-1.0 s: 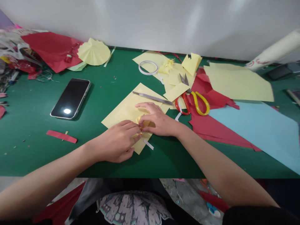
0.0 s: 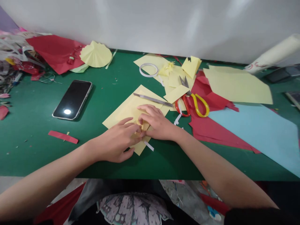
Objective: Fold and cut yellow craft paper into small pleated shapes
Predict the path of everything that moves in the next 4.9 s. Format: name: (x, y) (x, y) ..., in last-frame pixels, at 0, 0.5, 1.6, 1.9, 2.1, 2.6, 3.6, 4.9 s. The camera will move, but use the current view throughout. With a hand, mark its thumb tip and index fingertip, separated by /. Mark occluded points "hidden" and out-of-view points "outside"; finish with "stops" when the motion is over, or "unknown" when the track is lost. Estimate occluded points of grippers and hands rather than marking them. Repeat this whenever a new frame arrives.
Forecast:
left hand: (133, 147)/(144, 140) (134, 146)/(144, 142) (136, 140)/(146, 132) (133, 140)/(145, 134) (133, 139)/(145, 134) (132, 136)/(145, 133) (135, 135)/(146, 130) (132, 132)/(146, 133)
right hand: (141, 132)/(141, 126) (143, 129)/(143, 130) (144, 114)/(144, 113) (149, 126)/(149, 121) (148, 125)/(149, 122) (147, 129)/(151, 124) (149, 125)/(150, 126) (145, 125)/(150, 127)

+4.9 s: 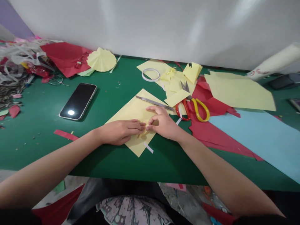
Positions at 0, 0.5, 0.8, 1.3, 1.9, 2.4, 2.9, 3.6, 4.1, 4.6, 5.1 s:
left hand: (132, 134)/(146, 135) (134, 135)/(143, 137) (133, 137)/(142, 136) (132, 137)/(141, 138) (130, 139)/(140, 141) (132, 137)/(143, 135) (134, 143)/(142, 141) (132, 147)/(140, 145) (131, 143)/(143, 139) (131, 143)/(142, 138) (134, 136)/(143, 134)
right hand: (145, 127)/(150, 129) (144, 124)/(148, 127) (144, 125)/(149, 127) (142, 124)/(149, 128) (142, 125)/(148, 127) (141, 125)/(149, 128) (142, 124)/(149, 128) (146, 124)/(152, 123) (145, 122)/(149, 117) (150, 115)/(148, 116) (145, 125)/(145, 128)

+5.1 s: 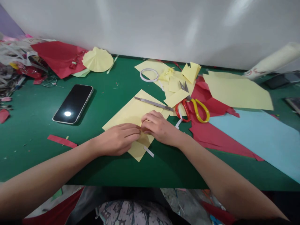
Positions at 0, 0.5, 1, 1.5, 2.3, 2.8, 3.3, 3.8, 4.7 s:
left hand: (133, 140)/(143, 138) (132, 140)/(143, 137) (131, 140)/(144, 137) (131, 141)/(146, 136) (129, 144)/(143, 143) (129, 141)/(141, 143) (128, 141)/(142, 144) (129, 141)/(140, 144) (131, 139)/(145, 139)
right hand: (145, 128)/(144, 131) (145, 127)/(144, 130) (148, 127)/(144, 131) (149, 128)/(146, 133) (148, 131)/(146, 133) (146, 139)/(147, 139) (152, 132)/(147, 130) (151, 136)/(142, 131) (151, 126)/(149, 130)

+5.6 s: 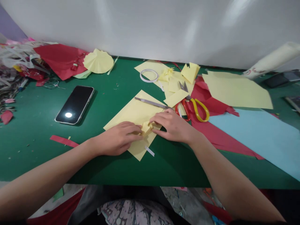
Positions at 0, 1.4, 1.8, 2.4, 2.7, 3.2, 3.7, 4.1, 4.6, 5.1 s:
small pleated yellow paper: (146, 129) (145, 129) (141, 134) (137, 128) (137, 124) (136, 124) (137, 127) (141, 128) (139, 134) (140, 136)
left hand: (132, 140)/(144, 139) (134, 140)/(141, 140) (143, 142)/(139, 129) (140, 129)/(135, 132) (139, 125)/(139, 123) (140, 127)/(138, 121) (141, 131)/(140, 123) (140, 136)/(142, 113) (136, 133)/(139, 128) (134, 132)/(136, 140)
right hand: (153, 129)/(150, 124) (151, 122)/(151, 123) (146, 129)/(147, 132) (140, 134)/(144, 134) (145, 127)/(145, 129) (144, 131)/(144, 131) (142, 133)/(142, 133) (145, 128)/(145, 124) (150, 131)/(147, 138) (147, 135)/(143, 141)

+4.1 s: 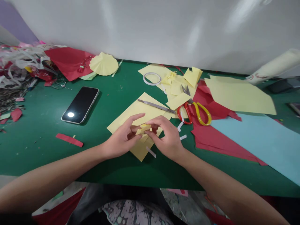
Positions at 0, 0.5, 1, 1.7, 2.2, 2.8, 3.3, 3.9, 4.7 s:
small pleated yellow paper: (143, 129) (142, 135) (142, 137) (142, 137) (142, 138) (142, 138) (143, 139) (144, 129) (144, 129)
left hand: (143, 137)/(145, 114) (139, 134)/(142, 129) (137, 133)/(139, 141) (136, 134)/(136, 139) (136, 133)/(136, 137) (136, 132)/(137, 138) (137, 133)/(137, 139) (142, 132)/(136, 122) (141, 128)/(138, 120)
right hand: (148, 129)/(148, 125) (152, 132)/(149, 138) (149, 136)/(146, 141) (150, 136)/(149, 143) (148, 139)/(152, 148) (149, 138)/(151, 146) (148, 137)/(144, 135) (146, 130)/(149, 133) (144, 135)/(146, 128)

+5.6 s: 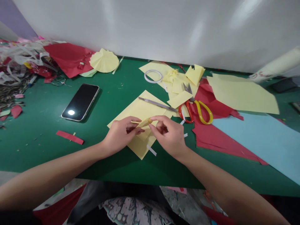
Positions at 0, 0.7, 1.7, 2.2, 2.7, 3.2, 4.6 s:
small pleated yellow paper: (145, 124) (145, 130) (147, 135) stops
left hand: (142, 128)/(141, 123) (145, 133)/(145, 139) (140, 148)/(146, 143) (140, 150)/(146, 145) (145, 145)/(136, 147) (144, 143)/(143, 142) (145, 148)/(147, 141)
right hand: (152, 125)/(151, 121) (148, 125)/(150, 127) (148, 127)/(149, 131) (146, 128)/(149, 133) (147, 128)/(150, 133) (144, 130)/(151, 133) (148, 129)/(153, 133)

